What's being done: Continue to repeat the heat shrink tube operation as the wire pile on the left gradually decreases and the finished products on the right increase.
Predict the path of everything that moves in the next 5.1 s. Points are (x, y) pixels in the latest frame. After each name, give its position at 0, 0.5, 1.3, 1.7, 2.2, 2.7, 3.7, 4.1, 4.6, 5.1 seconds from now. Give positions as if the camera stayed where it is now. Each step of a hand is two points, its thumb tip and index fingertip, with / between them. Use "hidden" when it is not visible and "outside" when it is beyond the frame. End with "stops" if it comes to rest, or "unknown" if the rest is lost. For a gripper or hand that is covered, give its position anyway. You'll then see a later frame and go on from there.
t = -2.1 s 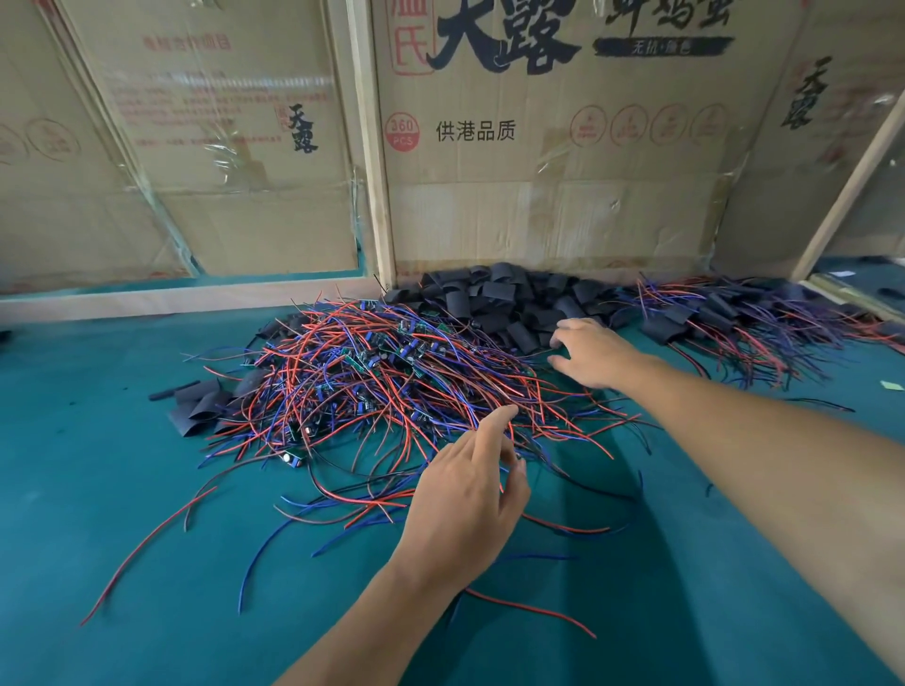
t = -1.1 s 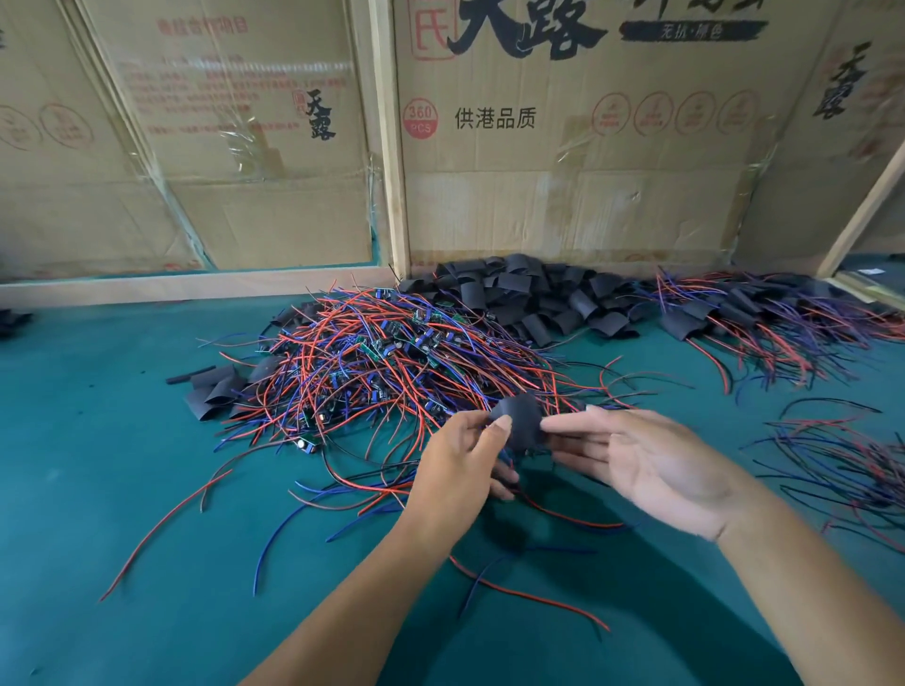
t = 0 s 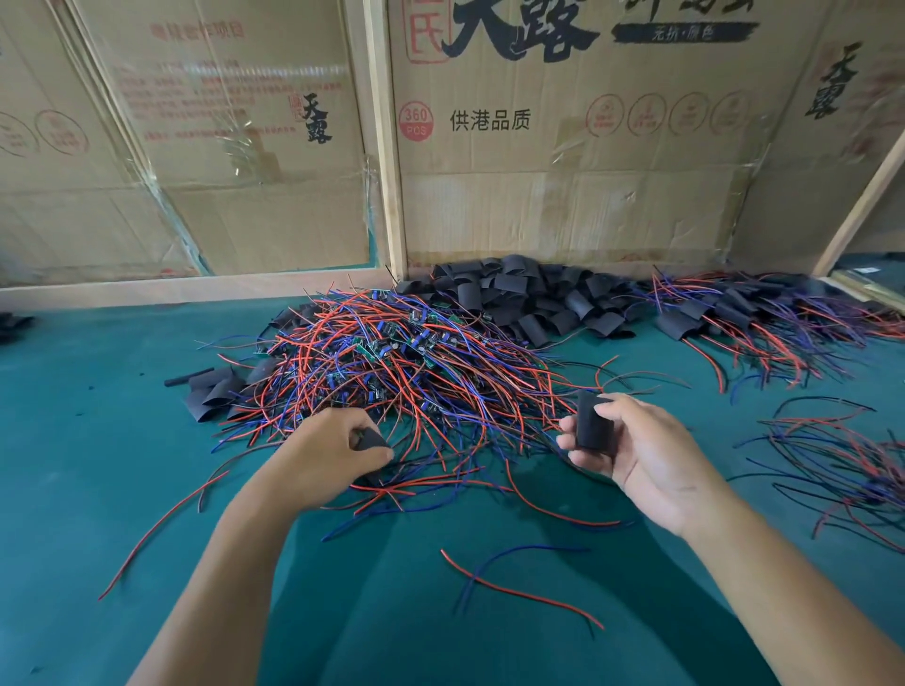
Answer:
black heat shrink sleeve: (594, 421) (600, 437) (595, 439) (587, 422) (568, 438) (531, 466) (524, 490) (538, 452) (553, 431) (564, 419)
black heat shrink sleeve: (372, 447) (397, 450) stops
small circuit board with wires: hidden hidden (408, 334) (412, 361) (392, 356) (362, 363) (364, 362) (471, 377) (520, 420) (539, 415)
left hand: (392, 450)/(380, 449) (384, 329)/(370, 360) (393, 322)/(394, 321) (408, 338)/(406, 356) (369, 326)/(375, 355) (362, 327)/(375, 349) (366, 327)/(384, 354) (481, 381)/(509, 378) (548, 425)/(526, 422) (525, 412)/(520, 409)
right hand: (594, 410)/(581, 408) (581, 394)/(556, 417) (579, 401)/(543, 427) (576, 414)/(554, 410) (551, 454)/(529, 430) (507, 487)/(504, 472) (516, 512)/(485, 477) (522, 475)/(509, 444) (531, 449)/(531, 420) (544, 438)/(545, 395)

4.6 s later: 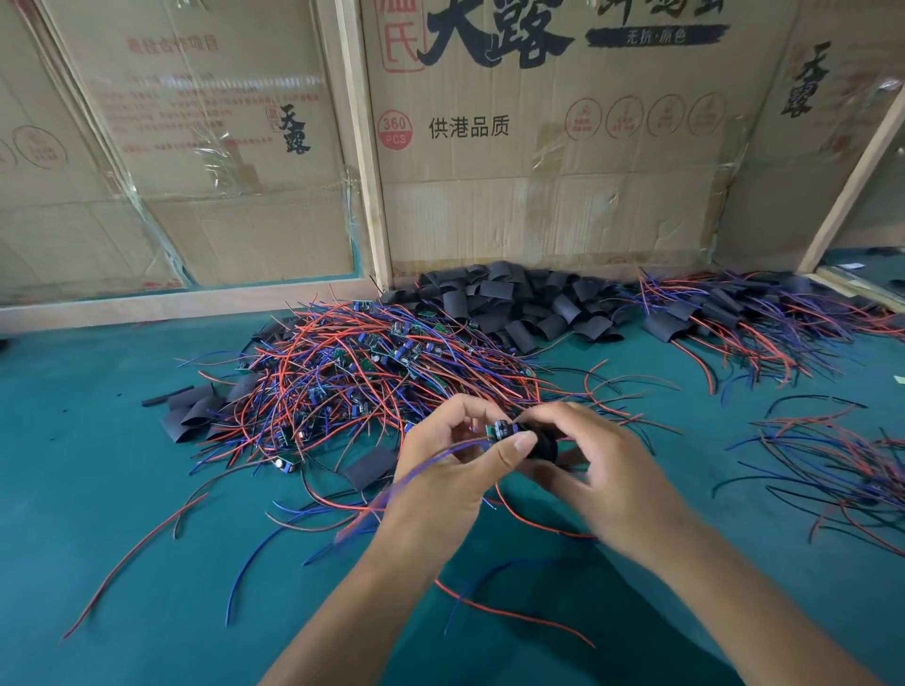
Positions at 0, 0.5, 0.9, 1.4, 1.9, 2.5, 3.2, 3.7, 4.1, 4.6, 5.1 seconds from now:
black heat shrink sleeve: (537, 441) (548, 428) (548, 431) (545, 436) (587, 397) hidden hidden hidden hidden hidden hidden
black heat shrink sleeve: (371, 468) (371, 468) (371, 468) (371, 468) (371, 468) (381, 469) (379, 466) (400, 424) (458, 452) (464, 457) (463, 457)
small circuit board with wires: (502, 431) (522, 425) (528, 429) (536, 435) (580, 394) hidden hidden hidden hidden hidden hidden
small circuit board with wires: hidden hidden hidden hidden hidden hidden (416, 421) (583, 343) (643, 331) (628, 335) (620, 341)
left hand: (531, 436)/(509, 433) (507, 423)/(503, 420) (509, 429)/(511, 431) (507, 427)/(518, 441) (500, 421)/(501, 438) (373, 440)/(356, 460) (405, 475)/(368, 456) (432, 422)/(410, 413) (483, 456)/(473, 438) (488, 467)/(479, 443) (489, 466)/(483, 442)
right hand: (515, 461)/(514, 431) (528, 450)/(529, 404) (528, 453)/(530, 405) (528, 451)/(531, 420) (574, 402)/(579, 386) (524, 367)/(527, 362) (400, 423)/(414, 410) (588, 339)/(577, 344) (643, 326)/(625, 321) (629, 328)/(608, 330) (622, 343)/(594, 332)

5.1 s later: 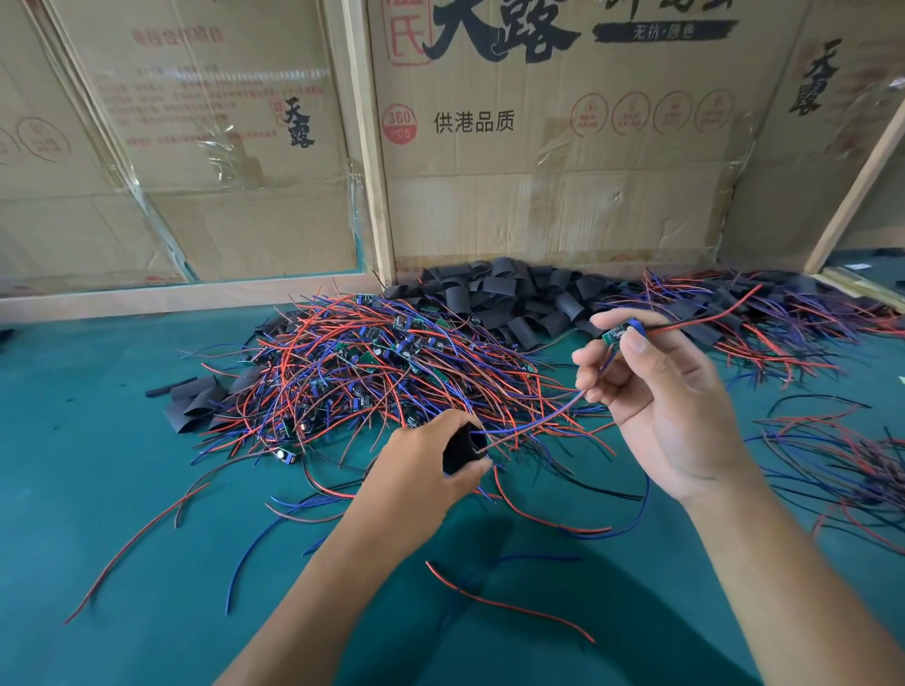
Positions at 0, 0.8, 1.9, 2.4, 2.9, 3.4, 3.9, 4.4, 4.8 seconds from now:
black heat shrink sleeve: (464, 448) (473, 451) (470, 437) (465, 433) (472, 428) (464, 429) (468, 437) (447, 426) (457, 432)
small circuit board with wires: (622, 334) (623, 335) (518, 399) (498, 416) (491, 424) (481, 426) (484, 434) (456, 424) (463, 431)
left hand: (489, 460)/(484, 435) (484, 471)/(500, 425) (502, 451)/(482, 423) (494, 448)/(485, 418) (488, 453)/(491, 413) (494, 445)/(482, 410) (491, 452)/(485, 419) (478, 442)/(470, 416) (482, 447)/(478, 418)
right hand: (625, 336)/(596, 325) (625, 333)/(597, 322) (506, 404)/(505, 397) (514, 404)/(514, 410) (497, 412)/(505, 423) (511, 409)/(518, 422) (498, 420)/(501, 425) (505, 402)/(509, 443) (498, 414)/(498, 430)

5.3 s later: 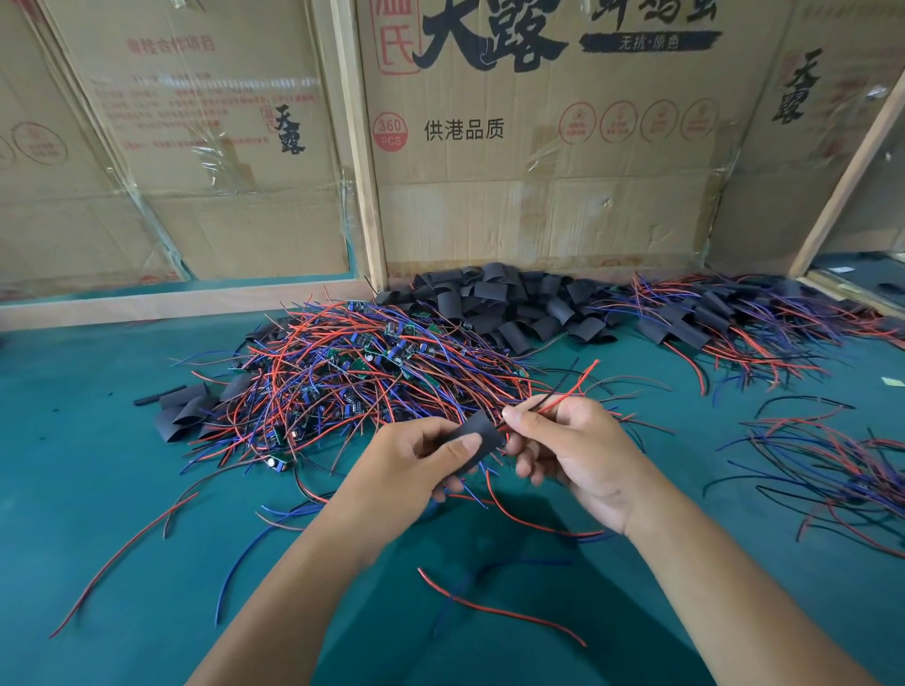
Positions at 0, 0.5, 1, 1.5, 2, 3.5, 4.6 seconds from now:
black heat shrink sleeve: (471, 440) (468, 416) (600, 319) hidden hidden hidden hidden
small circuit board with wires: (475, 437) (468, 416) (600, 319) hidden hidden hidden hidden
black heat shrink sleeve: hidden hidden hidden hidden hidden (485, 420) (522, 408)
left hand: (470, 441)/(477, 455) (480, 442)/(480, 442) (450, 433)/(443, 399) (455, 436)/(450, 405) (454, 435)/(460, 404) (476, 428)/(506, 422) (420, 333)/(399, 318)
right hand: (502, 413)/(507, 426) (489, 408)/(500, 447) (605, 322)/(613, 323) (615, 310)/(620, 329) (518, 344)/(550, 349) (482, 446)/(483, 386) (510, 420)/(510, 402)

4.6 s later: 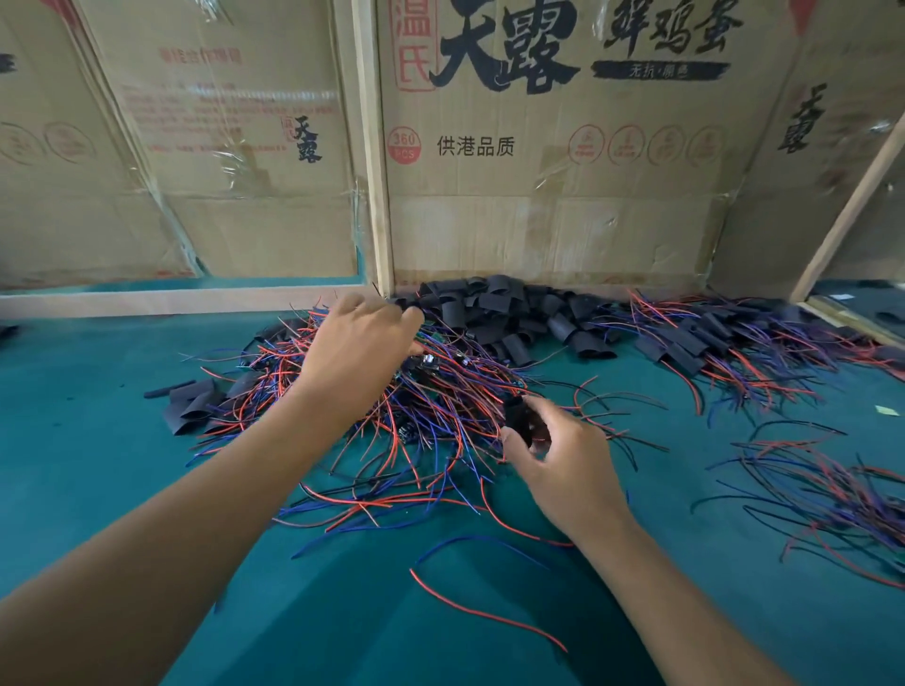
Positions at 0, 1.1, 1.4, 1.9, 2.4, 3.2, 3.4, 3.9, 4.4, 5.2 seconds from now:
black heat shrink sleeve: (519, 419) (481, 434) (514, 415) (488, 432) (476, 441) (508, 418) (505, 419) (487, 433) (470, 491) (496, 469)
small circuit board with wires: hidden (410, 443) (409, 434) (409, 456) (412, 450) (406, 440) (411, 443) (413, 450) (417, 471) (422, 501)
left hand: (424, 342)/(404, 326) (417, 400)/(424, 418) (438, 419)/(442, 438) (453, 442)/(450, 468) (452, 432)/(446, 459) (439, 422)/(438, 450) (445, 429)/(442, 458) (443, 437)/(443, 464) (457, 424)/(450, 405) (440, 509)/(431, 492)
right hand: (506, 430)/(507, 413) (477, 459)/(466, 419) (513, 418)/(500, 396) (489, 441)/(474, 413) (474, 450)/(459, 423) (503, 435)/(499, 393) (505, 437)/(494, 394) (493, 445)/(474, 408) (465, 506)/(452, 473) (486, 487)/(470, 449)

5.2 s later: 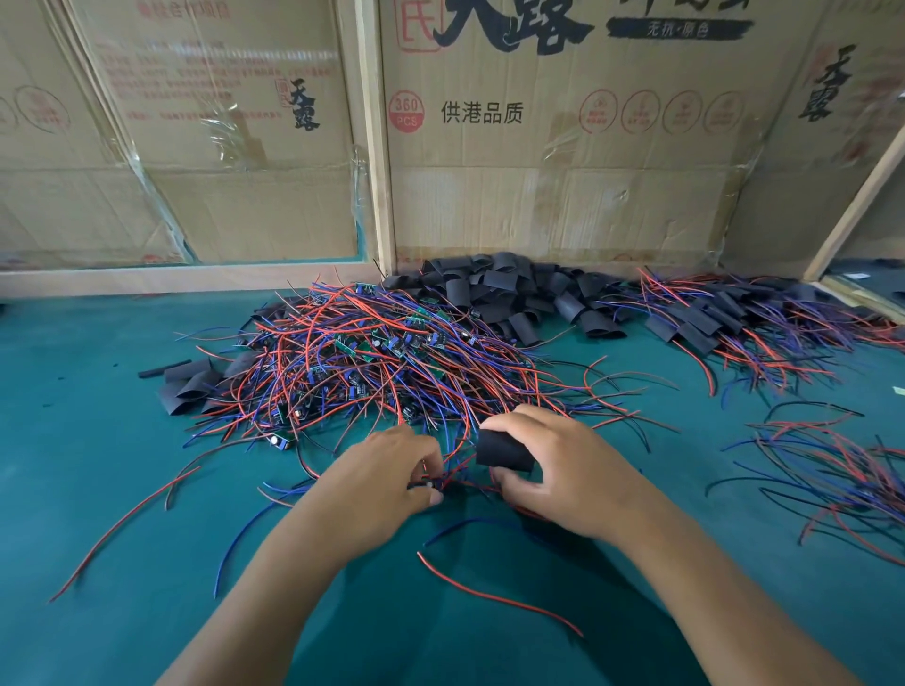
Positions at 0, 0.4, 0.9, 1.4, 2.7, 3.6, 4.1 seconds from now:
black heat shrink sleeve: (505, 450) (508, 438) (498, 438) (497, 436) (499, 446) (663, 288) hidden
small circuit board with wires: (428, 482) (442, 452) (456, 435) (467, 433) (490, 447) (663, 288) hidden
left hand: (446, 491)/(437, 473) (462, 466)/(456, 444) (468, 449)/(476, 428) (461, 442)/(469, 426) (459, 455)/(474, 456) (475, 414)/(492, 447) (475, 417)/(484, 449)
right hand: (495, 468)/(479, 429) (499, 459)/(490, 423) (484, 457)/(479, 420) (484, 457)/(477, 416) (493, 471)/(496, 432) (644, 295)/(658, 281) (548, 329)/(549, 336)

